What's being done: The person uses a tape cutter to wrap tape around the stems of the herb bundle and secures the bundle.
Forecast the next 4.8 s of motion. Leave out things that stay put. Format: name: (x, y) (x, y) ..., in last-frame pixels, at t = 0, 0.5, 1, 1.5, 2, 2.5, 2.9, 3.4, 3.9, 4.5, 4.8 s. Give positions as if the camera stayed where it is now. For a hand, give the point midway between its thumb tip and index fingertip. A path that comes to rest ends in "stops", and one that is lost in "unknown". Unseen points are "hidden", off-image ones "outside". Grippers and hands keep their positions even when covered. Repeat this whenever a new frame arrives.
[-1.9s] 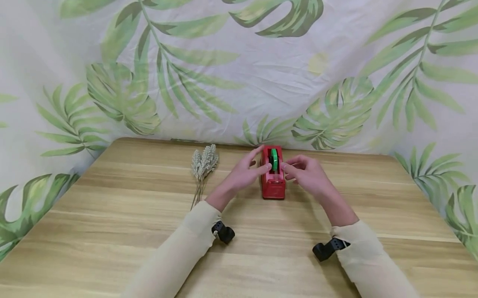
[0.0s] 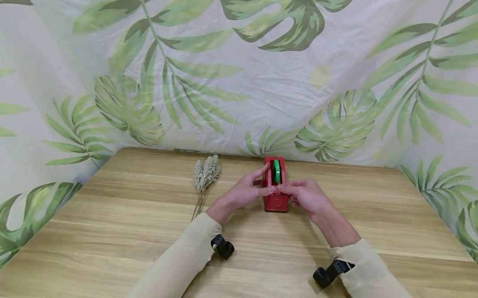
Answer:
right hand: (268, 186) (268, 185) (269, 186) (269, 188) (270, 190) (270, 191) (271, 194) (270, 195) (271, 196) (270, 199) (270, 201)

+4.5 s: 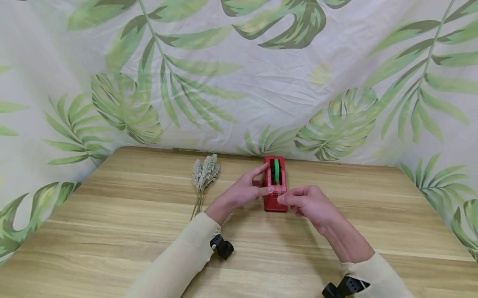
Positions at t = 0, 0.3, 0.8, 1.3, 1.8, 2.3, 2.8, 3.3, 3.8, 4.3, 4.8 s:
strip of clear tape: (279, 190) (279, 190) (279, 193) (279, 195) (279, 197) (279, 200) (279, 202) (279, 204) (281, 202) stops
left hand: (263, 174) (263, 174) (263, 174) (263, 174) (263, 174) (263, 174) (263, 174) (262, 174) (263, 175) (234, 164) (195, 177)
right hand: (270, 199) (270, 202) (270, 205) (271, 207) (272, 211) (272, 215) (273, 218) (274, 223) (276, 219) (279, 217) (280, 217)

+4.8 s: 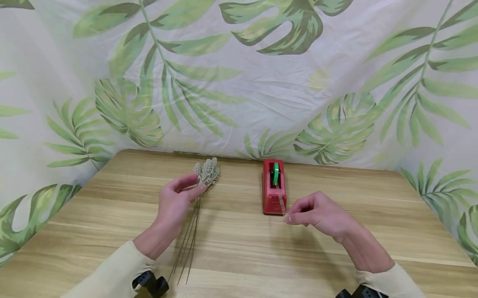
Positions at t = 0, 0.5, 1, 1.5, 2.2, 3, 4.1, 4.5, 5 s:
dried herb bundle: (200, 197) (200, 197) (198, 197) (199, 196) (190, 195) (208, 190) (263, 213) (284, 212) (297, 206)
strip of clear tape: (282, 204) (282, 204) (282, 204) (282, 204) (283, 201) (286, 183) (288, 183) (287, 186) (286, 190)
left hand: (194, 180) (192, 191) (194, 197) (193, 201) (184, 198) (195, 192) (241, 209) (260, 206) (270, 205)
right hand: (278, 219) (279, 220) (279, 220) (279, 220) (280, 212) (286, 191) (290, 191) (286, 194) (283, 197)

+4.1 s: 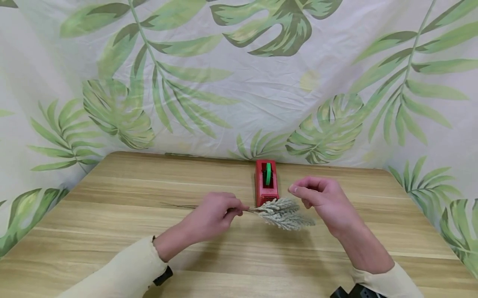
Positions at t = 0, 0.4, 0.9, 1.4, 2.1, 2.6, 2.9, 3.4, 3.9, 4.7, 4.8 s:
dried herb bundle: (254, 210) (276, 208) (287, 203) (299, 198) (293, 194) (289, 192) (289, 194) (291, 197) (292, 199) (290, 204) (290, 204)
strip of clear tape: (280, 182) (279, 186) (278, 189) (273, 194) (272, 198) (271, 198) (270, 198) (271, 197) (273, 198) stops
left hand: (234, 210) (253, 206) (263, 205) (261, 202) (260, 199) (257, 196) (258, 198) (258, 201) (259, 204) stops
right hand: (282, 190) (279, 193) (275, 197) (267, 203) (263, 205) (262, 209) (260, 206) (262, 203) (263, 205) (267, 210) (270, 202)

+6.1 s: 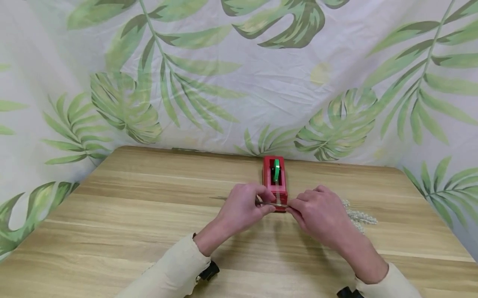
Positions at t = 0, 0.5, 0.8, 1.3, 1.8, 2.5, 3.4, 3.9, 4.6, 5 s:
left hand: (264, 206) (262, 206) (263, 205) (263, 206) (260, 207) (262, 204) (260, 202) (260, 198) stops
right hand: (279, 208) (279, 207) (279, 208) (280, 211) (280, 210) (280, 208) (282, 206) (282, 203) (271, 202) (269, 201)

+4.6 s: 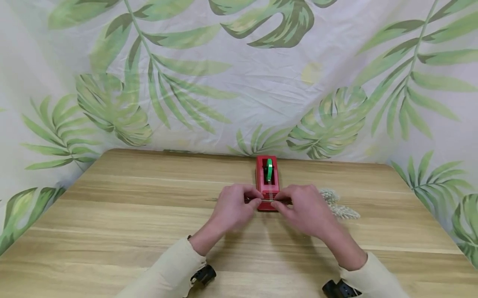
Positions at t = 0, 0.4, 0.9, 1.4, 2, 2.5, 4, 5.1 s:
left hand: (253, 199) (254, 197) (259, 194) (259, 194) (259, 194) (258, 193) (260, 190) (261, 199)

